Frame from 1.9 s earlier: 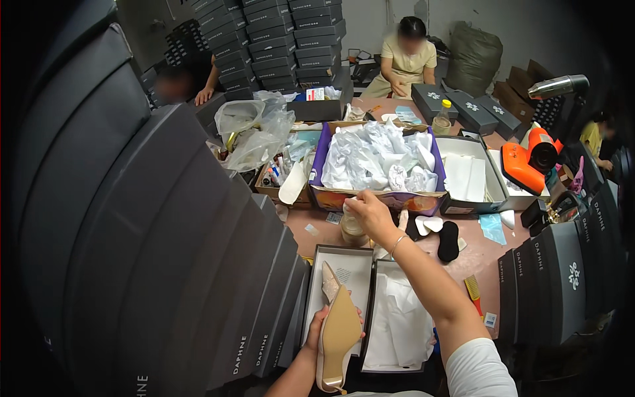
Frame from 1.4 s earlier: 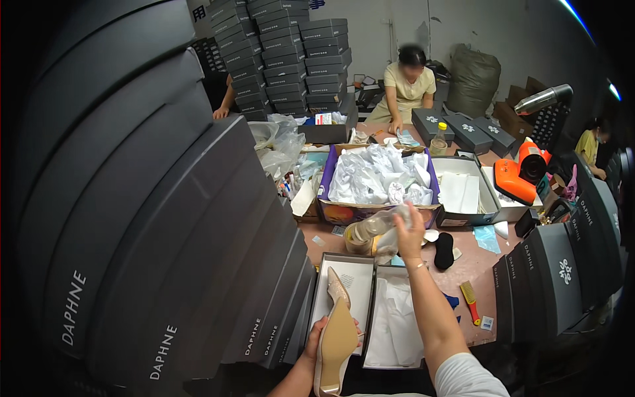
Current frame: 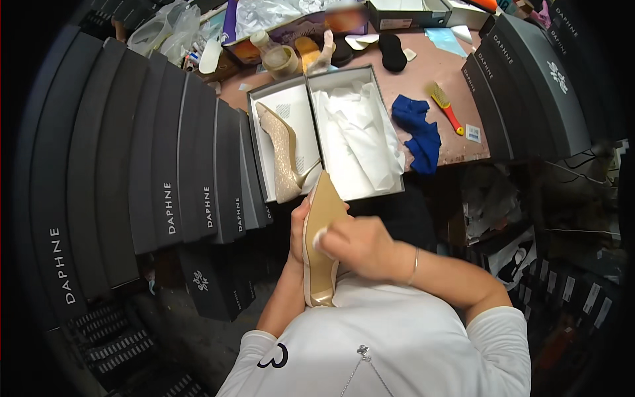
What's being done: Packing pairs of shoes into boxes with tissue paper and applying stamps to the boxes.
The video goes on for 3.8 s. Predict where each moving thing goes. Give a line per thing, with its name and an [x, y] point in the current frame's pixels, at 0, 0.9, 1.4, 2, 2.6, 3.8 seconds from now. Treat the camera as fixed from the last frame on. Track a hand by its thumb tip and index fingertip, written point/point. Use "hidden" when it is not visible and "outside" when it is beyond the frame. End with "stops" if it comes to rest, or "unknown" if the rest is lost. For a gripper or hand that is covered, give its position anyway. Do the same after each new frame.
champagne glitter high-heel shoe: [322, 238] [318, 240] [322, 240] [319, 230] [312, 238] [344, 142]
white wiping cloth: [320, 239] [322, 188] [317, 180] [312, 171] [320, 206] [398, 95]
left hand: [301, 196]/[329, 190] [296, 198]/[328, 186] [297, 196]/[331, 182] [294, 200]/[324, 181] [295, 195]/[328, 178] [300, 157]/[281, 147]
right hand: [328, 254]/[329, 252] [325, 201]/[334, 199] [329, 213]/[334, 207] [323, 200]/[325, 195] [332, 222]/[333, 218] [364, 184]/[352, 159]

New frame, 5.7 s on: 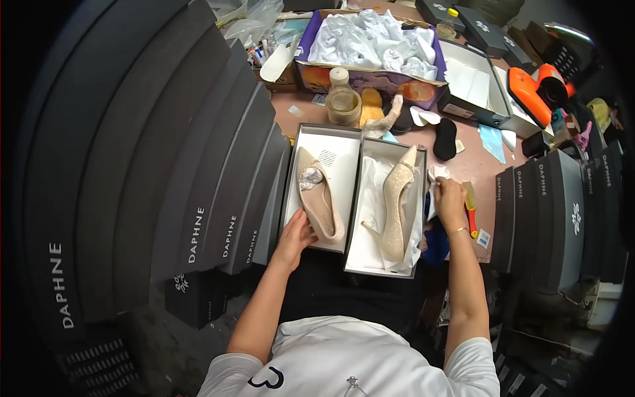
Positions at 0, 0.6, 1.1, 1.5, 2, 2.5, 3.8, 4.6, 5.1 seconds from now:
champagne glitter high-heel shoe: [396, 203] [396, 203] [392, 181] [504, 187] [494, 204] [494, 204] [488, 196] [406, 215] [423, 216]
champagne glitter high-heel shoe: [317, 197] [342, 218] [302, 192] [308, 194] stops
white wiping cloth: [436, 186] [442, 168] stops
white tissue paper sheet: [378, 203] [378, 203] [378, 203] [388, 200] [381, 222] [388, 197] [386, 233] [380, 254] [398, 240]
left hand: [307, 215]/[301, 206] [316, 264]/[303, 205] [297, 222]/[287, 200] [397, 261]/[395, 239] [335, 216]/[340, 214] [338, 238]/[349, 218] [359, 214]/[364, 196] [385, 211]/[375, 163] [387, 229]/[383, 175]
right hand: [438, 184]/[442, 177] [424, 226]/[434, 201] [382, 212]/[394, 179] [491, 208]/[498, 186] [401, 253]/[402, 237] [430, 130]/[436, 125] [480, 225]/[486, 203] [413, 275]/[405, 261] [418, 281]/[426, 257]

